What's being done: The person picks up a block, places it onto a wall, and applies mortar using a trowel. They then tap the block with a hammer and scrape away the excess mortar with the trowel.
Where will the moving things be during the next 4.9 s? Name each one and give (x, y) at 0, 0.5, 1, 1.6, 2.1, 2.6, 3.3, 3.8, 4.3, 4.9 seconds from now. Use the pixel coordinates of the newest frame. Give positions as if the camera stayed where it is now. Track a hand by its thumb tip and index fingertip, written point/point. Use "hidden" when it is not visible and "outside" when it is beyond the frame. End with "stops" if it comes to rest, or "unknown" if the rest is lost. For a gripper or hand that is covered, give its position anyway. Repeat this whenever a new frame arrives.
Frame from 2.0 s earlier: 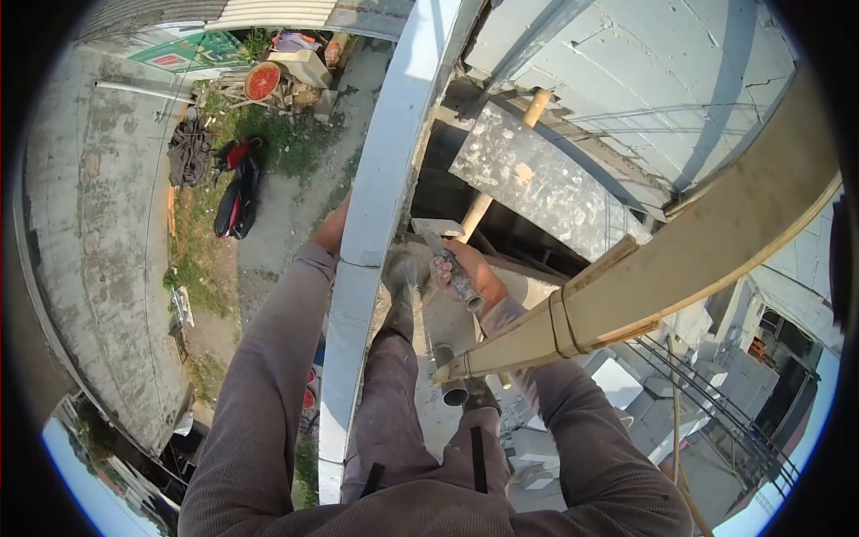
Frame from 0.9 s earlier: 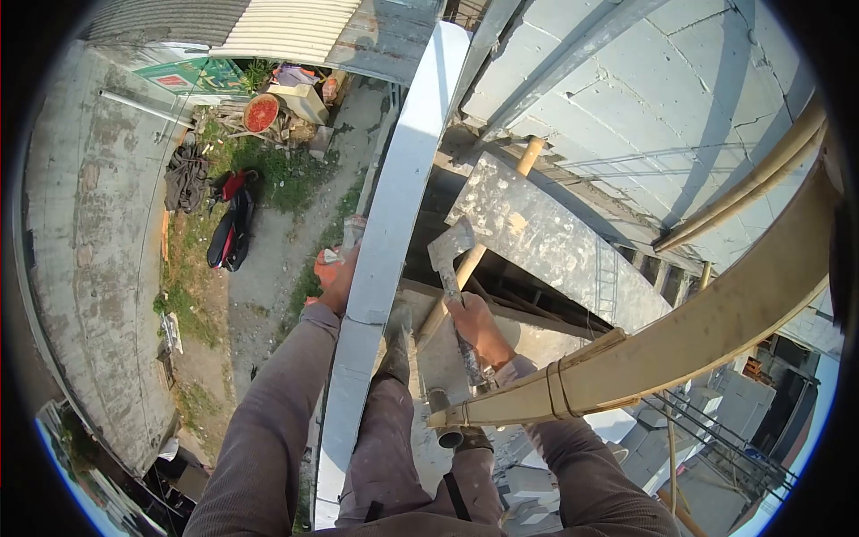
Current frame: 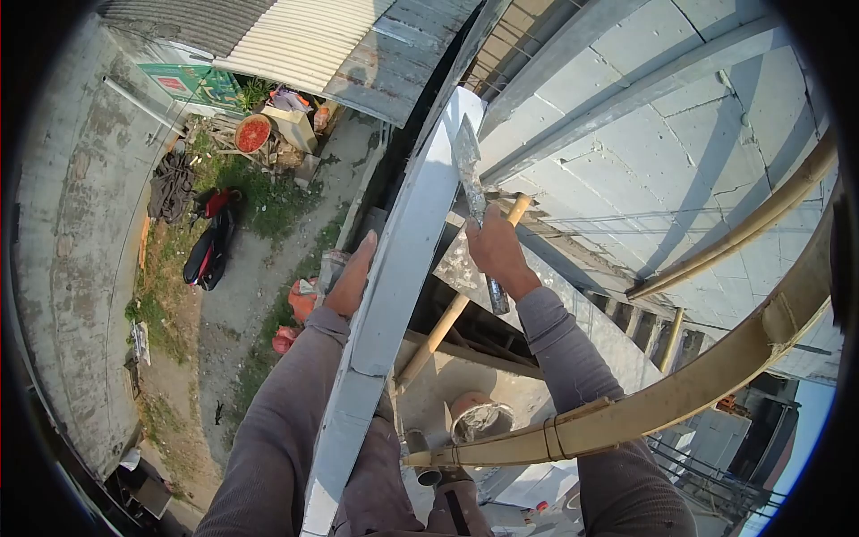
mortar-stained metal hatchet hammer: (476, 204) (478, 181) (475, 187) (491, 236) (519, 285) hidden (390, 128) (395, 139) (298, 303) (533, 508)
left hand: (372, 234)/(397, 243) (428, 250)/(398, 221) (422, 248)/(398, 226) (425, 251)/(394, 218) stops
right hand: (470, 221)/(487, 221) (468, 189)/(487, 188) (467, 205)/(482, 205) (485, 238)/(481, 251) (521, 281)/(512, 299) unknown

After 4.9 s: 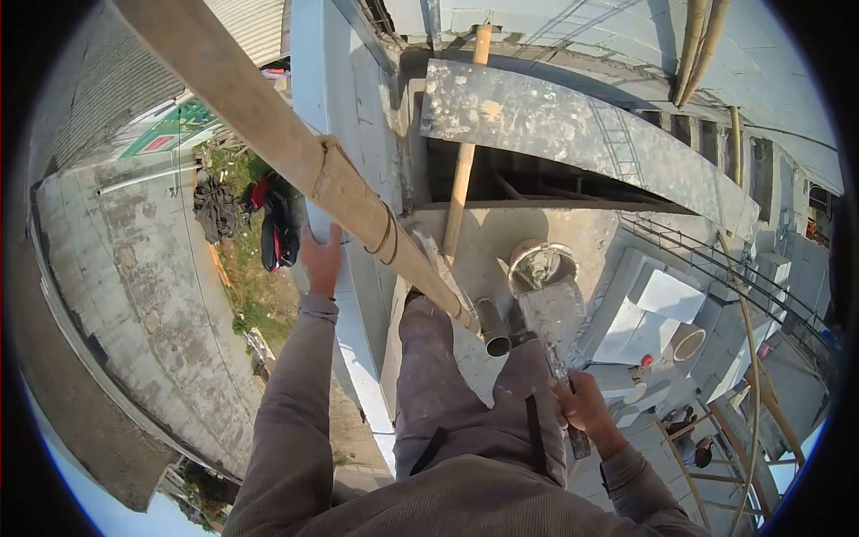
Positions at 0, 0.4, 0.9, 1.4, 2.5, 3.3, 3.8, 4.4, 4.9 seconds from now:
mortar-stained metal hatchet hammer: (558, 365) (430, 235) (411, 235) (325, 50) (328, 2) (361, 53) (381, 157) (445, 176) (523, 248)
left hand: (337, 223)/(325, 221) (359, 229)/(315, 226) (355, 231)/(313, 227) (357, 232)/(319, 224) (345, 234)/(306, 228) (347, 236)/(308, 228) (351, 238)/(310, 231) (343, 232)/(300, 225) (342, 239)/(310, 221)
right hand: (551, 383)/(556, 394) (428, 235)/(433, 251) (409, 239)/(416, 253) (351, 85)/(360, 62) (328, 15)/(336, 9) (341, 101)/(351, 81) (367, 194)/(368, 171) (422, 223)/(435, 210) (498, 276)/(506, 273)

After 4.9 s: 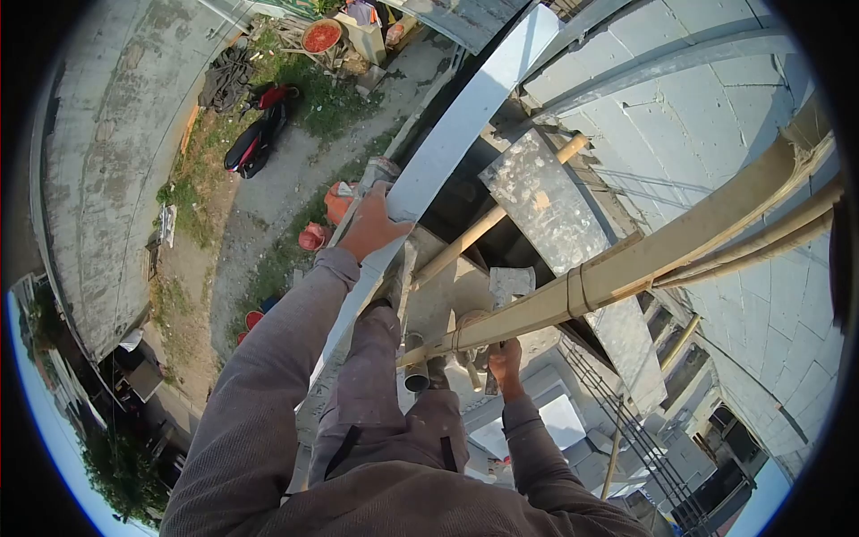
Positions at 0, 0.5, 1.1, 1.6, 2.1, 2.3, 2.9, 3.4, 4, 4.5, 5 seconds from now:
mortar-stained metal hatchet hammer: (502, 322) (491, 307) (475, 167) (520, 363) (401, 447) (383, 433) (368, 439) (349, 446) (390, 458) stops
left hand: (412, 224)/(390, 185) (406, 205)/(389, 187) (406, 206)/(394, 186) (397, 207)/(389, 200) (327, 391)/(330, 386) (334, 416)/(330, 413) (450, 471)/(443, 471) (388, 483)/(398, 475) (392, 526)/(397, 515) (383, 513)/(382, 502) (429, 489)/(425, 477)
right hand: (488, 335)/(492, 336) (482, 334)/(487, 332) (485, 199)/(501, 191) (524, 413)/(528, 415) (424, 471)/(422, 471) (402, 463)/(399, 464) (382, 494)/(375, 488) (366, 485)/(363, 484) (371, 497)/(369, 494) (417, 510)/(417, 508) (482, 503)/(480, 502)

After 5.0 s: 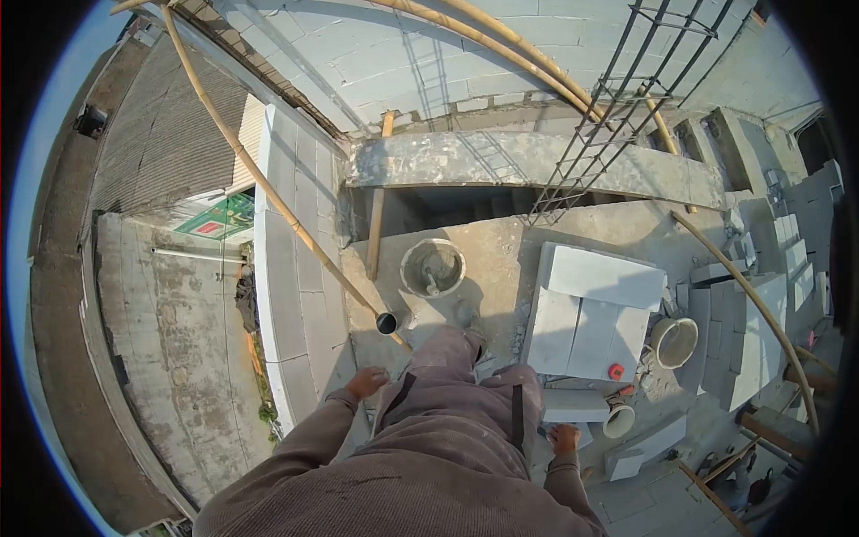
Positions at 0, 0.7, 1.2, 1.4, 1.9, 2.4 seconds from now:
left hand: (385, 379)/(383, 373) (404, 374)/(408, 372) (433, 359)/(432, 357) (420, 349)/(421, 349) (357, 204)/(360, 213) (378, 192)/(382, 199)
right hand: (558, 419)/(557, 420) (521, 195)/(523, 198) (469, 141)/(468, 145) (449, 127)/(447, 130) (359, 104)/(362, 104) (350, 117)/(353, 119)

